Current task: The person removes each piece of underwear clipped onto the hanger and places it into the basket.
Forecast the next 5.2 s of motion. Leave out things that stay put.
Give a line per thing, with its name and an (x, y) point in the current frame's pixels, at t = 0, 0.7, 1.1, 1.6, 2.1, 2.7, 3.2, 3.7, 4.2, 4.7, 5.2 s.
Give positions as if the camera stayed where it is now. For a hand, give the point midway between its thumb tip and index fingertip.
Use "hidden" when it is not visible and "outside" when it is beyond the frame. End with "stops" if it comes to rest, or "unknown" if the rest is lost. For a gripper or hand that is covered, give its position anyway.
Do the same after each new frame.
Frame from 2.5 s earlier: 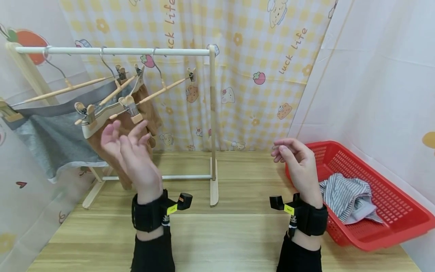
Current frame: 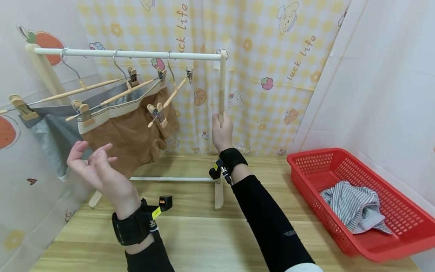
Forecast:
brown underwear: (129, 136) (129, 136) (129, 136) (139, 129) (140, 130) (138, 130) (135, 126) (133, 126) (135, 132) (144, 155) (146, 163)
wooden clip hanger: (124, 93) (124, 93) (124, 93) (128, 93) (130, 94) (127, 92) (123, 89) (122, 88) (123, 93) (129, 124) (136, 131)
left hand: (88, 149) (69, 129) (69, 124) (84, 110) (96, 111) (93, 106) (86, 105) (84, 109) (85, 118) (92, 141) (94, 149)

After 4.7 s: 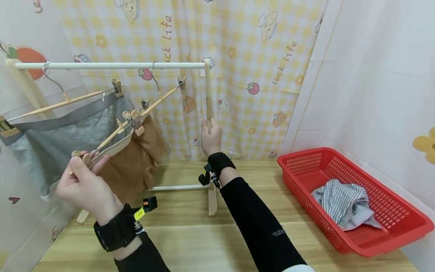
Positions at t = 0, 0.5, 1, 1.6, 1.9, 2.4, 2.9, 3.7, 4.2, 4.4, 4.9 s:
brown underwear: (131, 164) (134, 173) (130, 184) (135, 187) (136, 193) (145, 196) (179, 198) (220, 193) (222, 195) (224, 195) (224, 198)
wooden clip hanger: (116, 134) (123, 141) (126, 152) (144, 156) (150, 162) (159, 165) (180, 164) (218, 157) (224, 157) (227, 159) (226, 162)
left hand: (77, 153) (79, 162) (78, 166) (94, 161) (95, 162) (100, 165) (105, 162) (153, 152) (161, 151) (164, 154) (166, 159)
right hand: (200, 120) (201, 119) (202, 118) (242, 143) (247, 151) (244, 153) (233, 157) (274, 152) (281, 155) (285, 156) (287, 159)

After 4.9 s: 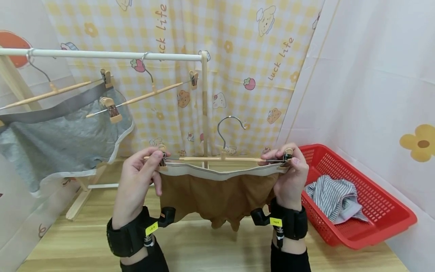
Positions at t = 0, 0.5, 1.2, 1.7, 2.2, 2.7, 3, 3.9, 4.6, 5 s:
brown underwear: (219, 195) (215, 198) (213, 199) (214, 200) (214, 200) (213, 198) (214, 199) (216, 204) stops
wooden clip hanger: (222, 159) (220, 162) (218, 164) (216, 162) (216, 163) (213, 163) (213, 163) (218, 167) stops
left hand: (161, 155) (160, 156) (171, 168) (167, 168) (161, 168) (151, 165) (150, 165) (160, 166) stops
right hand: (283, 157) (280, 158) (279, 158) (276, 153) (273, 151) (270, 152) (270, 152) (275, 160) stops

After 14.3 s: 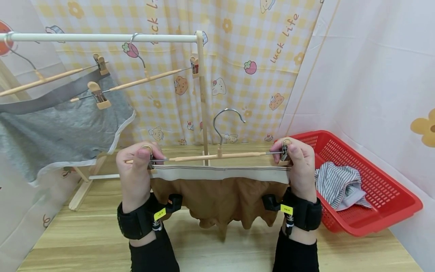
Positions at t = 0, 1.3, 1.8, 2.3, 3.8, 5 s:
brown underwear: (220, 198) (188, 204) (188, 204) (188, 204) (188, 205) (188, 209)
left hand: (151, 157) (156, 156) (156, 154) (155, 154) (166, 153) (167, 153)
right hand: (279, 147) (282, 151) (273, 154) (272, 157) (276, 153) (275, 154)

